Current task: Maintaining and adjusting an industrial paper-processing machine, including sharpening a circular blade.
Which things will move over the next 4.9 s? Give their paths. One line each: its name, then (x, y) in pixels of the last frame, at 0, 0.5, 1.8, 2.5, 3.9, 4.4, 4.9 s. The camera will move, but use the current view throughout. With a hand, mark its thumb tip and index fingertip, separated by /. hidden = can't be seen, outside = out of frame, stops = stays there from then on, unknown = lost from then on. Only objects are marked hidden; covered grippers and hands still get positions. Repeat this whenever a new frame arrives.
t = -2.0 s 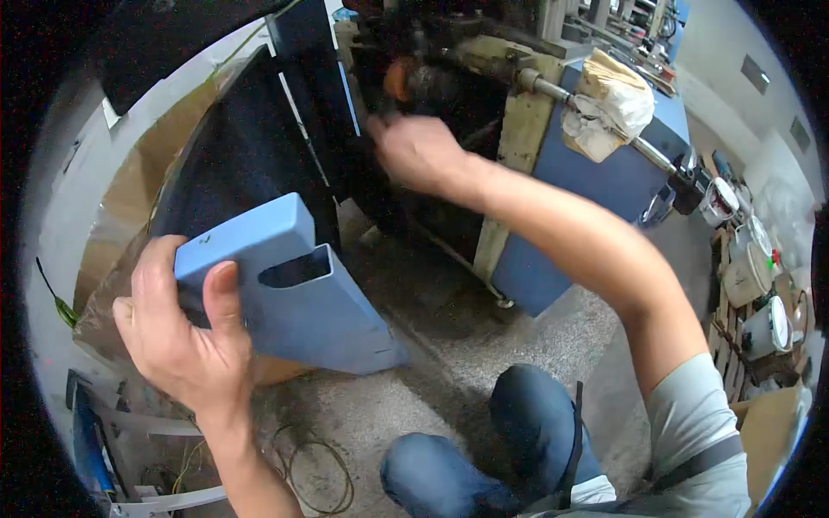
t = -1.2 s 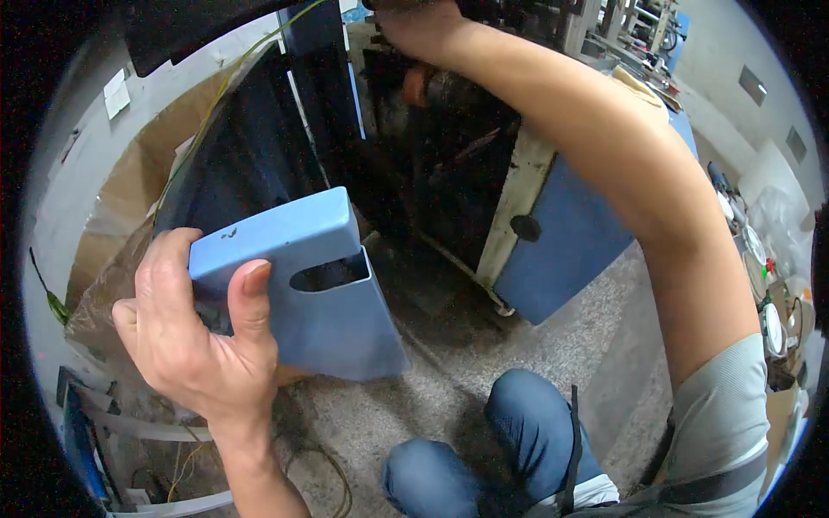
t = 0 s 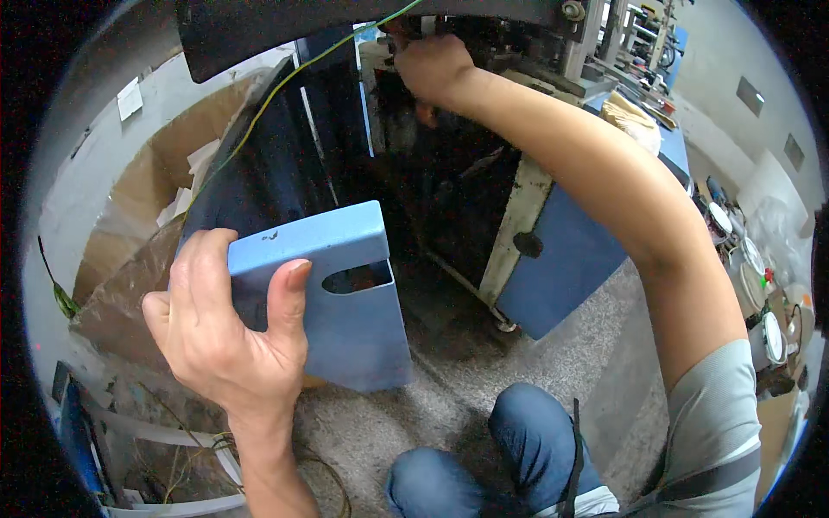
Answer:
blue metal machine door: (315, 241) (306, 246) (313, 241) (312, 244) (321, 255) (312, 255) (281, 247)
left hand: (311, 254)/(231, 233) (302, 255)/(232, 232) (313, 254)/(231, 230) (296, 252)/(233, 226) (279, 263)/(224, 233) (297, 255)/(231, 231) (303, 251)/(238, 228)
right hand: (421, 77)/(406, 37) (418, 51)/(400, 37) (426, 147)/(417, 98) (421, 60)/(411, 33) (656, 121)/(656, 119) (608, 237)/(583, 243) (430, 52)/(445, 47)

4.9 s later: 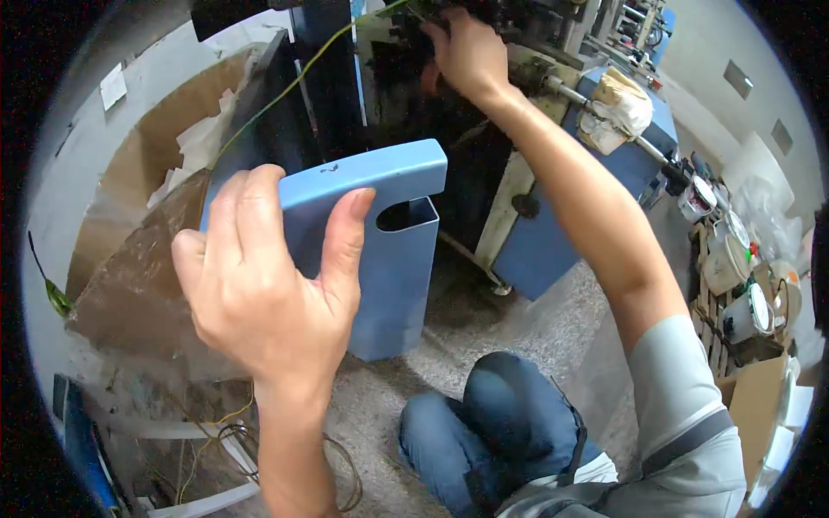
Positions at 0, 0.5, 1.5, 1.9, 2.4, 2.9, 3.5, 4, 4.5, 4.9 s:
blue metal machine door: (330, 188) (326, 199) (316, 184) (309, 185) (306, 186) (301, 183) (301, 185) (295, 183) (304, 178) (342, 152)
white round grinding wheel: hidden hidden hidden hidden hidden hidden hidden (409, 26) (411, 140) (428, 150)
left hand: (355, 190)/(281, 170) (351, 195)/(279, 172) (348, 209)/(252, 186) (355, 219)/(249, 193) (359, 212)/(259, 183) (368, 224)/(254, 188) (369, 226)/(255, 190) (363, 224)/(252, 191) (345, 217)/(260, 175) (555, 308)/(523, 238)
right hand: (440, 26)/(452, 22) (403, 24)/(423, 12) (407, 17)/outside (395, 32)/(394, 16) (400, 22)/(410, 4) (400, 25)/outside (414, 12)/outside (419, 10)/(419, 2) (432, 123)/(425, 110) (448, 141)/(442, 125)

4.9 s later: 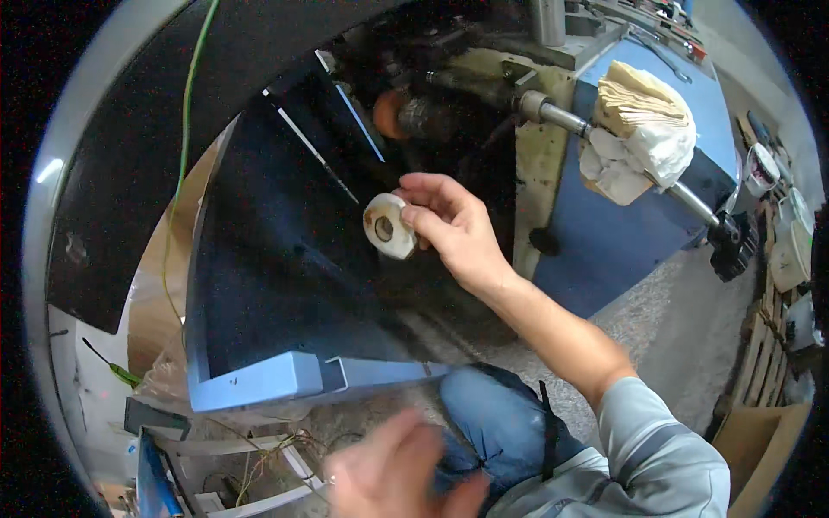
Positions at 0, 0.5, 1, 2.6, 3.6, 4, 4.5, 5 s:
blue metal machine door: (288, 278) (288, 278) (288, 278) (266, 261) (254, 272) stops
white round grinding wheel: (389, 225) (419, 246) (408, 212) hidden hidden hidden hidden hidden
left hand: (466, 467)/(416, 415) (383, 250)/(419, 240) (395, 201)/(403, 191) (314, 343)/(287, 325) (348, 336)/(306, 327) (351, 327)/(308, 322) (351, 328)/(309, 327) (351, 326)/(309, 330)
right hand: (408, 212)/(405, 184) (437, 299)/(426, 271) (415, 256)/(417, 183) (310, 74)/(321, 30) (320, 61)/(334, 31) (312, 75)/(327, 40) (313, 77)/(327, 46) (325, 69)/(332, 38)

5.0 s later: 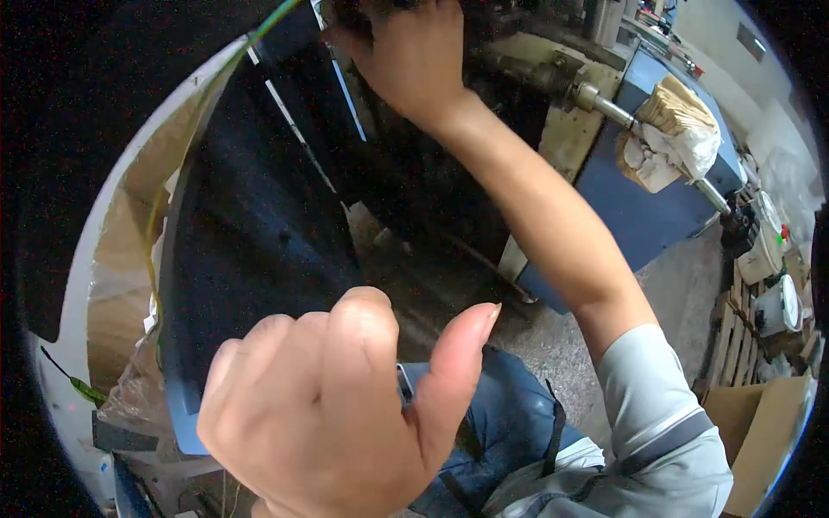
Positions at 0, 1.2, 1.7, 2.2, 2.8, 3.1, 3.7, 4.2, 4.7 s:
blue metal machine door: (262, 250) (257, 253) (253, 254) (254, 255) (256, 256) (257, 256) (251, 258) stops
left hand: (435, 313)/(382, 323) (434, 313)/(379, 329) (435, 314)/(380, 341) (437, 317)/(379, 340) (430, 310)/(383, 343) (436, 311)/(383, 343) (425, 314)/(372, 351) (439, 311)/(380, 346) (433, 310)/(378, 347)
right hand: (361, 23)/outside (354, 17)/outside (359, 36)/(370, 4) (349, 34)/(361, 1) (346, 24)/outside (363, 18)/outside (349, 8)/outside (351, 13)/outside (326, 14)/outside

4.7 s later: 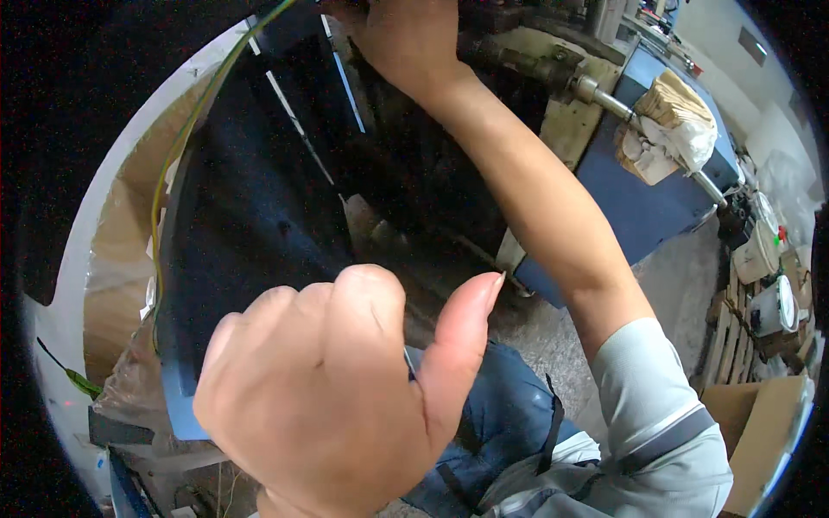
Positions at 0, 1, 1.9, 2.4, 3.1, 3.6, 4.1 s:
right hand: (338, 6)/outside outside (359, 14)/outside (358, 12)/outside (379, 18)/outside (361, 18)/outside (360, 6)/outside

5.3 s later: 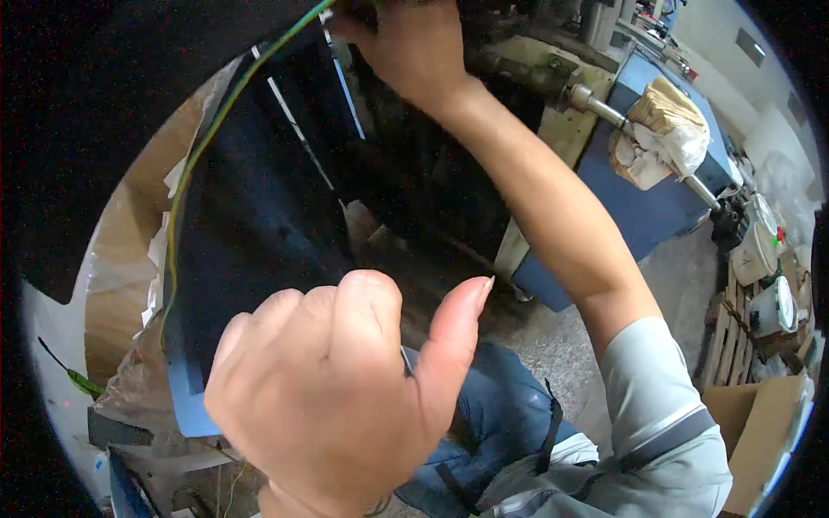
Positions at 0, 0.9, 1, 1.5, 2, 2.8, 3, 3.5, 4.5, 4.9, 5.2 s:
right hand: (352, 15)/outside (356, 30)/outside (349, 18)/outside outside (352, 22)/outside (358, 20)/outside (360, 16)/outside (362, 17)/outside (351, 33)/outside (362, 40)/outside (359, 23)/outside

